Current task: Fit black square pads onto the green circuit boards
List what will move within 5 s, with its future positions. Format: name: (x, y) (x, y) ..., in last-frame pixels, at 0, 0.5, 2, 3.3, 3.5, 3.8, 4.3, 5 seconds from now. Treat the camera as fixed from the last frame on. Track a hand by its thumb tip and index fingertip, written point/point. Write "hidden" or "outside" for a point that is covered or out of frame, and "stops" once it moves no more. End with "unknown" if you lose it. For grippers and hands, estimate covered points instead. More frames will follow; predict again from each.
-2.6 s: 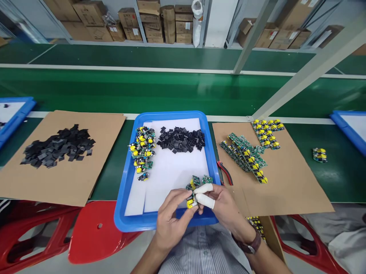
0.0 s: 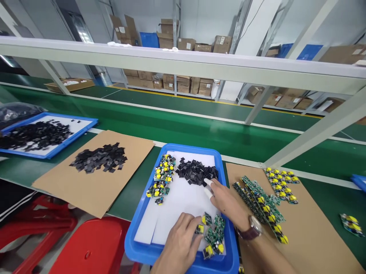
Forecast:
green circuit board with yellow transformer: (200, 228) (196, 227) (207, 211) (199, 219) (207, 222) (205, 222) (207, 224) (207, 224)
black square pad: hidden (199, 190) (225, 221) (223, 230) (214, 230) (221, 225) (217, 225) (218, 221)
left hand: (199, 235)/(206, 221) (199, 226)/(199, 211) (214, 212)/(217, 208) (199, 225)/(205, 214) (204, 229)/(210, 215) (207, 230)/(208, 216) (210, 232)/(205, 214) (208, 226)/(204, 210)
right hand: (217, 194)/(208, 192) (208, 189)/(204, 190) (229, 226)/(227, 221) (226, 235)/(225, 227) (219, 235)/(215, 228) (226, 227)/(222, 223) (221, 229)/(220, 223) (224, 226)/(219, 220)

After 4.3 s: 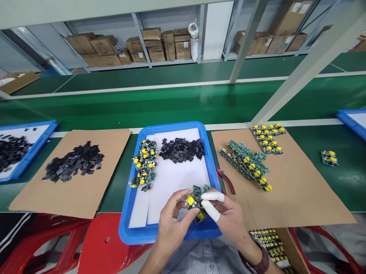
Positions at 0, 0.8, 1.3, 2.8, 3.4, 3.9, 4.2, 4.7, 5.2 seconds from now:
green circuit board with yellow transformer: (192, 201) (191, 202) hidden (194, 199) (195, 205) (196, 207) (194, 204) stops
right hand: (203, 204)/(202, 199) (205, 201)/(202, 195) (209, 210)/(204, 201) (206, 205)/(205, 199) (204, 206)/(198, 205) (202, 207)/(197, 208) (201, 216)/(197, 200) (202, 215)/(194, 206) (199, 213)/(193, 205)

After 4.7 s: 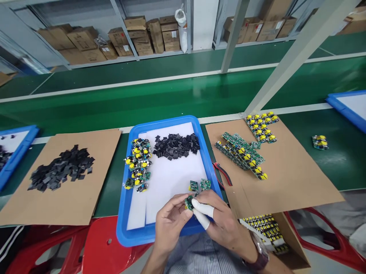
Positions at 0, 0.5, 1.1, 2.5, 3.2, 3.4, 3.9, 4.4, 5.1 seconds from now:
green circuit board with yellow transformer: (189, 202) (188, 202) (190, 203) (194, 209) (194, 214) (193, 214) (184, 213) (190, 213) (195, 214)
black square pad: (192, 200) (191, 200) (191, 199) (196, 203) (198, 213) (196, 211) hidden hidden (197, 210)
left hand: (190, 210)/(188, 196) (189, 208)/(187, 195) (194, 211)/(187, 193) (197, 216)/(194, 199) (198, 221)/(198, 203) (198, 221)/(198, 204) (188, 221)/(185, 204) (193, 220)/(191, 206) (199, 218)/(198, 202)
right hand: (200, 211)/(190, 204) (197, 209)/(189, 203) (197, 208)/(191, 199) (201, 212)/(198, 205) (200, 212)/(200, 215) (198, 217)/(198, 214) (203, 214)/(206, 207) (197, 214)/(197, 209) (200, 212)/(201, 205)

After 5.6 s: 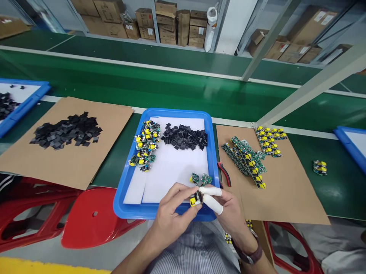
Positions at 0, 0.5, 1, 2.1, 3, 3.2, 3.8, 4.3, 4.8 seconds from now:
green circuit board with yellow transformer: (196, 199) (190, 196) (136, 161) stops
green circuit board with yellow transformer: hidden hidden hidden (189, 188) (187, 189) (183, 185) (185, 180) (188, 185) (195, 193)
black square pad: (200, 196) (190, 193) hidden hidden hidden hidden hidden hidden hidden
black square pad: hidden hidden hidden hidden (195, 158) (195, 157) (201, 180) (203, 186) (200, 187)
left hand: (197, 205)/(200, 188) (195, 200)/(195, 184) (141, 166)/(140, 153) (185, 190)/(196, 182) (184, 193)/(193, 183) (182, 189)/(190, 177) (180, 180)/(184, 170) (189, 192)/(192, 176) (195, 201)/(198, 181)
right hand: (201, 203)/(203, 191) (197, 206)/(193, 198) (200, 204)/(197, 192) (210, 165)/(205, 161) (210, 162)/(201, 161) (206, 162)/(200, 162) (206, 184)/(200, 178) (206, 189)/(206, 183) (201, 192)/(202, 186)

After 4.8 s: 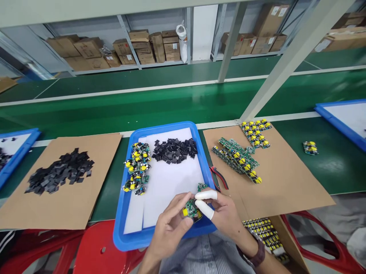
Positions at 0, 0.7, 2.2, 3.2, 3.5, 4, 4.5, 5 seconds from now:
green circuit board with yellow transformer: (190, 209) (188, 206) (187, 206) (186, 208) (183, 205) (186, 206) (183, 208) (128, 183)
black square pad: (194, 200) (192, 201) (189, 202) (188, 203) (186, 201) (186, 202) (180, 205) hidden
left hand: (192, 217)/(191, 195) (190, 212)/(188, 199) (187, 211)/(186, 202) (188, 213)/(186, 202) (185, 210)/(182, 197) (187, 211)/(185, 197) (187, 210)/(183, 199) (130, 184)/(126, 174)
right hand: (197, 205)/(196, 199) (195, 206)/(194, 206) (193, 205)/(191, 206) (190, 206)/(190, 204) (191, 211)/(187, 200) (193, 211)/(183, 204) (189, 217)/(181, 205) (203, 207)/(198, 197)

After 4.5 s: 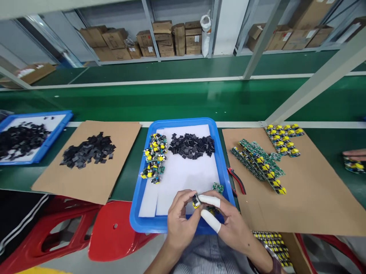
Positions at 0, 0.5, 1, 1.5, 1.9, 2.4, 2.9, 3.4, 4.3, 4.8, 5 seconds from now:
green circuit board with yellow transformer: (196, 202) (144, 169) (145, 165) stops
green circuit board with yellow transformer: hidden hidden hidden (202, 199) (198, 198) (194, 192) (201, 190) (203, 196) stops
black square pad: hidden hidden hidden hidden (198, 169) (198, 168) (211, 195) (208, 195) (203, 197) stops
left hand: (201, 205)/(198, 193) (148, 170)/(144, 160) (200, 202)/(205, 188) (199, 203)/(207, 197) (198, 200)/(202, 201) (196, 194)/(196, 189) (200, 196)/(200, 184) (203, 202)/(203, 188) (203, 205)/(202, 192) (200, 205)/(202, 193) (203, 206)/(204, 193)
right hand: (204, 211)/(196, 198) (218, 204)/(213, 193) (225, 180)/(215, 171) (197, 158)/(196, 158) (216, 171)/(208, 173) (208, 173)/(201, 173) (217, 197)/(215, 194) (213, 198)/(209, 192) (210, 202)/(204, 202) (211, 204)/(204, 206) (209, 201)/(206, 193)

